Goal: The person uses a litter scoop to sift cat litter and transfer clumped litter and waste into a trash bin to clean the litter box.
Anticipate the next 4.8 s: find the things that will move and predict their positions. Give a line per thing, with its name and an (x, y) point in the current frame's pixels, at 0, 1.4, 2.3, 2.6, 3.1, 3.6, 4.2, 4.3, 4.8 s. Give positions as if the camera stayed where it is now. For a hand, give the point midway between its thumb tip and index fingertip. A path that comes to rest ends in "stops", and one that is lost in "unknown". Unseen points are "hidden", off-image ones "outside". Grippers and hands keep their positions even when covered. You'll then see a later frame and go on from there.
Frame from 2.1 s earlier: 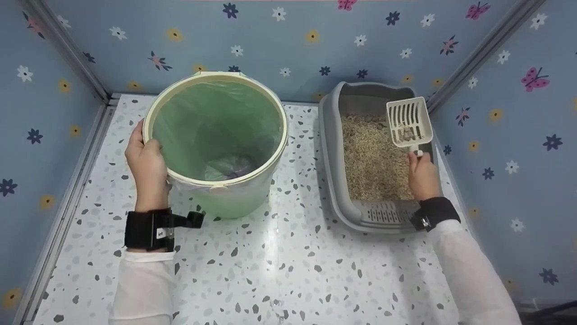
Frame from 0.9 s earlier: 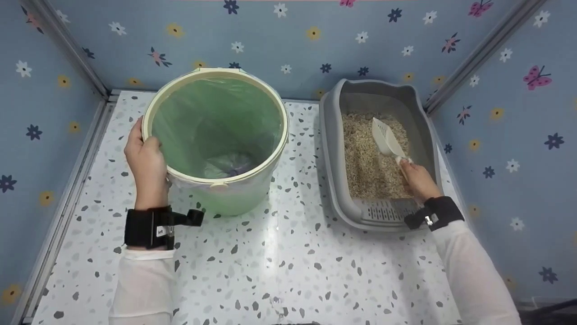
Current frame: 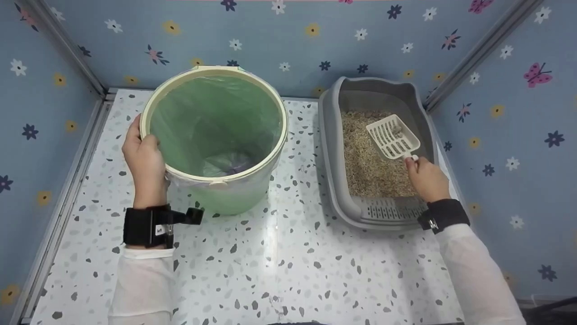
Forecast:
white slotted litter scoop: (394, 138) (265, 95) (315, 91) (351, 96) (383, 119) (391, 152) (398, 161) stops
left hand: (140, 122) (140, 121) (140, 121) (140, 120) (147, 122) (286, 176) (359, 212) (362, 215) (367, 212)
right hand: (405, 159) (306, 108) (354, 109) (380, 121) (402, 147) (404, 175) (409, 183) stops

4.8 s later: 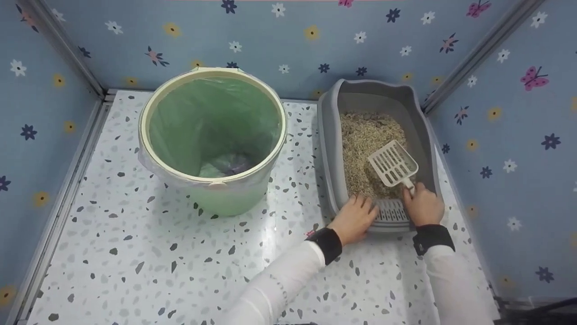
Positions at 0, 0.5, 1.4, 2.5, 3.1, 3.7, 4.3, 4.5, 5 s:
white slotted litter scoop: (394, 165) (388, 170) (380, 179) (360, 191) (413, 153) (419, 136) (426, 138) (427, 141) (427, 154)
gray litter box: (377, 155) (377, 155) (377, 160) (370, 169) (368, 174) (365, 173) (364, 173) (362, 174) (360, 177)
left hand: (365, 214) (364, 210) (351, 216) (320, 217) (344, 233) (377, 243) (372, 246) (363, 247) (342, 242)
right hand: (404, 187) (399, 191) (390, 203) (364, 219) (408, 184) (421, 167) (423, 168) (422, 173) (421, 186)

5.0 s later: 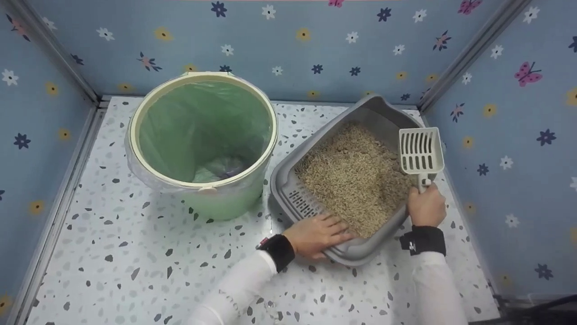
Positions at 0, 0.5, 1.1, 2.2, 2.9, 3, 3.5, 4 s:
white slotted litter scoop: (421, 153) (425, 162) (414, 151) (415, 152) (422, 164) (421, 165) (418, 168) (415, 167)
left hand: (337, 243) (323, 238) (341, 243) (344, 241) (319, 235) (315, 234) (311, 232) (300, 224)
right hand: (416, 185) (410, 194) (416, 181) (422, 186) (418, 200) (416, 202) (413, 204) (420, 192)

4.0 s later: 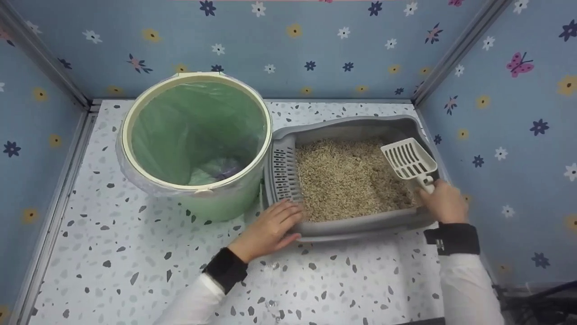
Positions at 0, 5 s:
white slotted litter scoop: (410, 161) (385, 145)
left hand: (297, 222) (123, 137)
right hand: (416, 186) (383, 164)

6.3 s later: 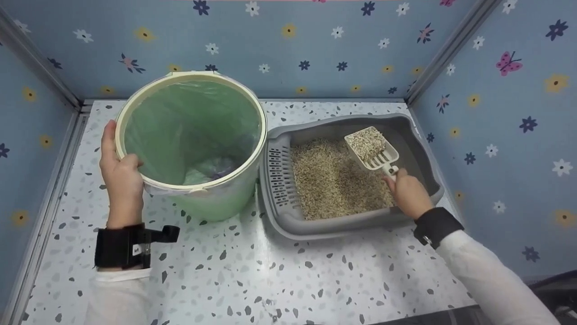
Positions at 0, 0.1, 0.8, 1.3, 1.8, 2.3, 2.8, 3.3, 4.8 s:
white slotted litter scoop: (373, 150) (375, 149) (383, 142) (387, 135) (383, 138) (373, 142) (371, 144) (365, 149) (283, 95)
right hand: (383, 176) (384, 177) (386, 172) (387, 166) (389, 169) (392, 167) (382, 172) (378, 177) (319, 118)

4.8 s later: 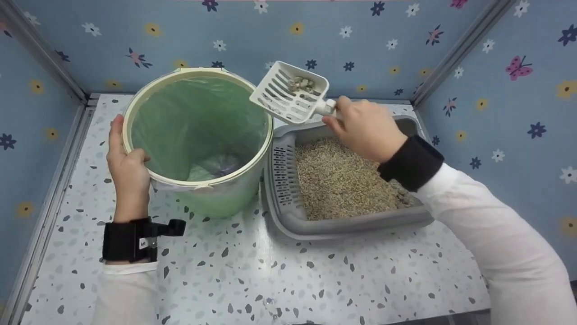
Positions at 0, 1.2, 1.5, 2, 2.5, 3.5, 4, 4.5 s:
white slotted litter scoop: (291, 94) (279, 96) (317, 105) (347, 154) (356, 178) (342, 164) (340, 162) (347, 153)
right hand: (327, 118) (328, 112) (354, 128) (368, 167) (374, 184) (352, 165) stops

